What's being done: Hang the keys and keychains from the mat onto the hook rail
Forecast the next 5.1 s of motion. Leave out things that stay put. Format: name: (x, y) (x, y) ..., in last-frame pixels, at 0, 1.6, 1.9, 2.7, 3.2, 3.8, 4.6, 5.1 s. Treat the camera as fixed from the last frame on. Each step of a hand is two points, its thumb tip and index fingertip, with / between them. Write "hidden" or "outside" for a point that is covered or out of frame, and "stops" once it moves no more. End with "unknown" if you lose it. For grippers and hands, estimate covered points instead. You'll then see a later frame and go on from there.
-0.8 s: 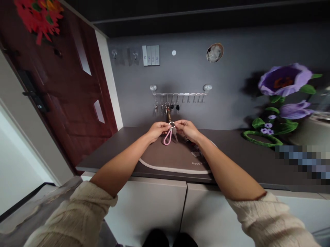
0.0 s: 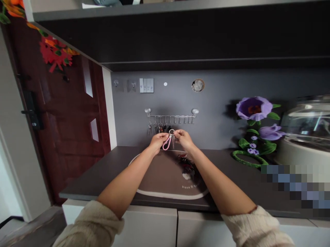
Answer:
keys with pink loop strap: (169, 141) (173, 132) stops
keys with red strap: (184, 161) (184, 161) (184, 161) (184, 161) (184, 161) (187, 167) (180, 161) (179, 153)
left hand: (170, 136)/(169, 135) (167, 140)/(167, 142) (167, 140)/(167, 142) (173, 148)/(173, 147) (178, 155)/(178, 154) (185, 166)/(185, 162) (183, 153)/(182, 154) (181, 145)/(180, 146)
right hand: (174, 132)/(175, 134) (178, 126)/(177, 127) (179, 126)/(178, 127) (185, 146)/(185, 146) (185, 161)/(187, 161) (187, 162)/(187, 161) (187, 162)/(187, 161) (184, 154)/(184, 152)

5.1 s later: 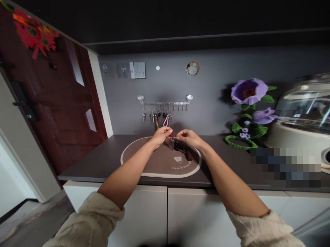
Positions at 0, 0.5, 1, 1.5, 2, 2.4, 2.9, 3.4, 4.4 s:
keys with red strap: (172, 138) (173, 137) (176, 135) (180, 123) (177, 113) (176, 113) (177, 118) (175, 118) (173, 119)
left hand: (174, 130)/(173, 132) (173, 127)/(173, 128) (172, 126)/(171, 126) (169, 126)/(168, 127) (168, 127)/(168, 128) (168, 127)/(168, 127) (167, 127)/(167, 128) (168, 128)/(167, 129) (176, 144)/(176, 145)
right hand: (177, 139)/(178, 137) (174, 133)/(174, 134) (175, 131)/(175, 130) (178, 116)/(178, 118) (177, 108)/(176, 108) (178, 109)/(177, 109) (178, 114)/(177, 114) (176, 118)/(175, 117) (179, 145)/(178, 144)

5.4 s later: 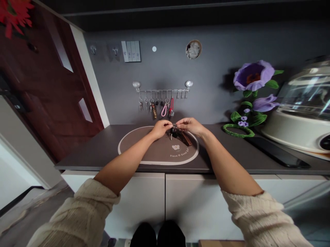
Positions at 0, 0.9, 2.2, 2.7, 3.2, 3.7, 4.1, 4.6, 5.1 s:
dark key bunch with brown strap: (179, 134) (177, 130) (179, 106) (179, 107) stops
left hand: (173, 126)/(173, 127) (172, 120)/(173, 120) (172, 120)/(172, 121) (171, 120)/(171, 120) (171, 120)/(171, 121) (171, 121)/(171, 121) (170, 122)/(170, 122) (172, 128)/(172, 128) (173, 132)/(173, 132)
right hand: (177, 126)/(176, 125) (176, 121)/(176, 121) (182, 98)/(182, 99) unknown

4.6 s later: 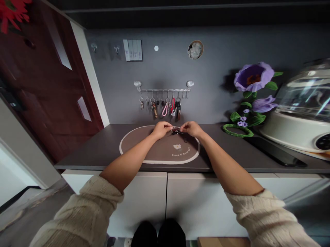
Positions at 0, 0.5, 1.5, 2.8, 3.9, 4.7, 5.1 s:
black and silver key bunch: (176, 132) (176, 131) (174, 131) (173, 126) (175, 125) (183, 109) (184, 106)
left hand: (173, 128)/(173, 128) (174, 131)/(174, 131) (175, 128)/(173, 129) (171, 120)/(170, 121) (174, 120)/(174, 120) (172, 121)/(172, 124) (171, 121)/(171, 123)
right hand: (180, 131)/(180, 131) (181, 133)/(180, 132) (180, 128)/(180, 129) (179, 125)/(179, 124) (178, 119)/(179, 120) (187, 105)/(188, 106) (189, 97)/(189, 97)

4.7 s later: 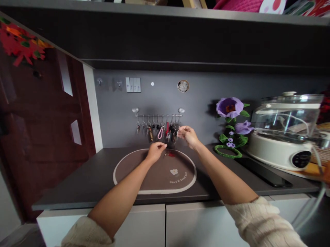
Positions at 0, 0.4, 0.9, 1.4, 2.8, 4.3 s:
left hand: (167, 145)/(167, 147) (166, 144)/(166, 146) (164, 143)/(165, 145) (165, 144)/(165, 145) (164, 151)/(165, 150) (167, 147)/(167, 148)
right hand: (179, 129)/(181, 130) (180, 122)/(181, 122) (179, 122)/(180, 123) (179, 124)/(179, 125) (172, 152)/(171, 152) (169, 147)/(170, 149)

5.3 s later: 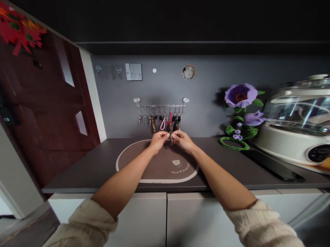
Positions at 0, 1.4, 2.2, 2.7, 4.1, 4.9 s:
black and silver key bunch: (179, 121) (179, 121) (179, 121) (179, 121) (179, 121) (180, 114)
small keys with red tag: (171, 139) (187, 118) (185, 120) (183, 120) (183, 120) (184, 113)
left hand: (170, 134)/(170, 135) (170, 136)/(170, 138) (168, 136)/(168, 136) (167, 135)/(162, 125) (151, 116)/(147, 116) (159, 113)/(151, 114)
right hand: (172, 135)/(173, 136) (187, 113)/(188, 114) (186, 118)/(185, 118) (182, 122)/(184, 119) (175, 118)/(183, 115) (174, 114)/(182, 113)

